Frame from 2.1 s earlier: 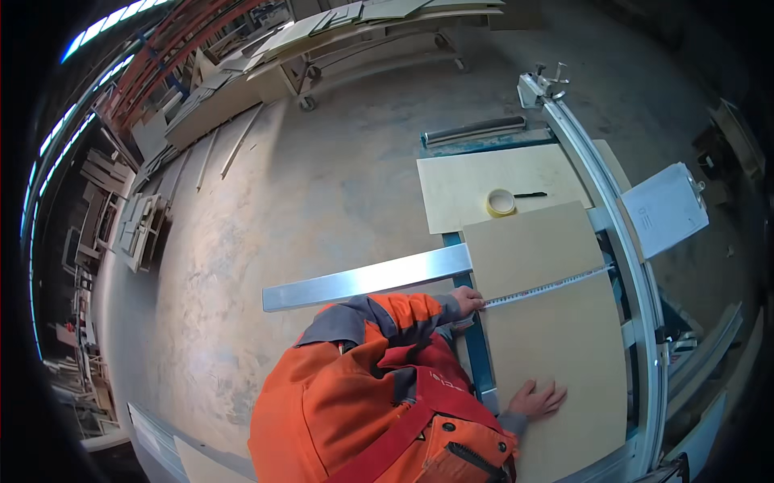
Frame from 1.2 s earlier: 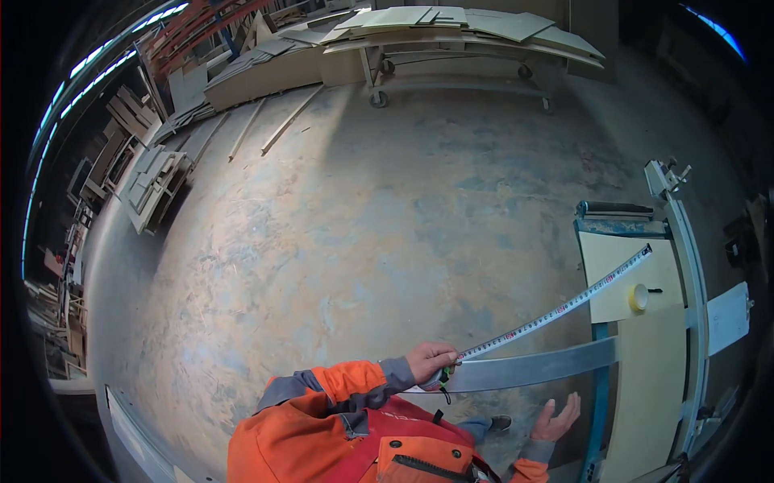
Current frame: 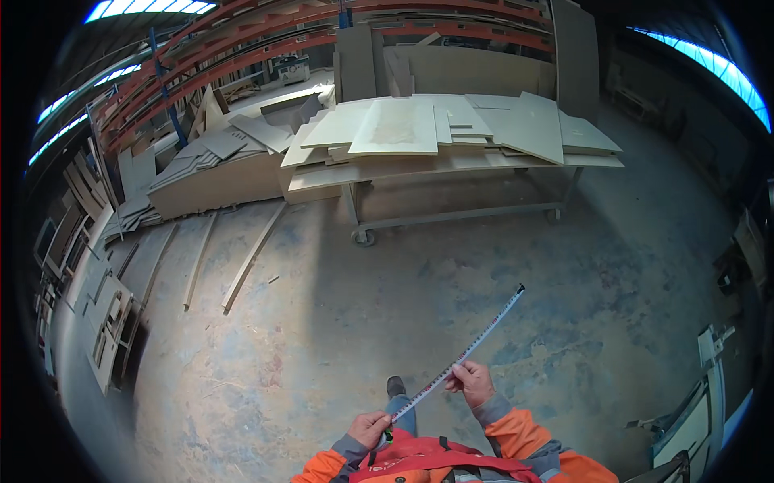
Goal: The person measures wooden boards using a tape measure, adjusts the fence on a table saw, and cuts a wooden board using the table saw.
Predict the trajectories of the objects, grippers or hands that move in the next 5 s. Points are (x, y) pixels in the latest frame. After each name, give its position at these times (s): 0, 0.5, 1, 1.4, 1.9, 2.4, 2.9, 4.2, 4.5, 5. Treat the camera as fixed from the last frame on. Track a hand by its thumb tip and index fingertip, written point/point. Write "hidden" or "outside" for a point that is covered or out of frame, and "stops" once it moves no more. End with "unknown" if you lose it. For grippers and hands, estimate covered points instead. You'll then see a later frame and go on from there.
tape measure: (382, 435) (353, 298) (361, 197) (358, 190) (358, 186) (361, 181) (350, 167) (332, 167) stops
left hand: (387, 419)/(393, 425) (360, 280)/(366, 290) (357, 186)/(363, 192) (355, 180)/(360, 184) (355, 177)/(360, 182) (360, 171)/(362, 176) (350, 159)/(354, 162) (342, 163)/(341, 166) (344, 163)/(346, 166) (346, 164)/(347, 167)
right hand: (453, 373)/(447, 378) (451, 175)/(449, 184) (403, 168)/(399, 152) (409, 169)/(402, 155) (410, 168)/(402, 155) (410, 167)/(402, 155) (409, 162)/(406, 150) (448, 171)/(453, 170) stops

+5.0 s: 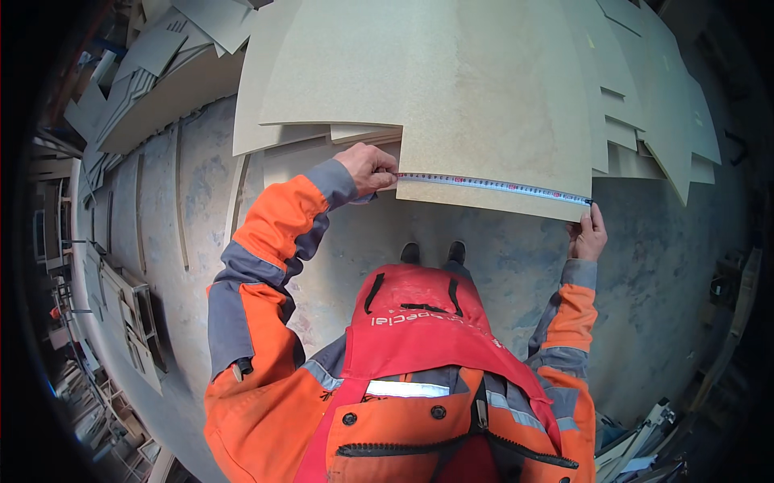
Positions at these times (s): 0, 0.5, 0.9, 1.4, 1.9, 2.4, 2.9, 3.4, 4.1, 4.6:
tape measure: (366, 192) (396, 190) (490, 391) (494, 467) outside outside outside outside outside outside
left hand: (389, 181)/(391, 179) (424, 179)/(418, 185) (509, 390)/(504, 390) (496, 472)/(493, 469) outside outside outside outside outside outside
right hand: (586, 212)/(590, 201) (567, 266)/(573, 255) (451, 425)/(445, 415) outside outside outside outside outside outside outside

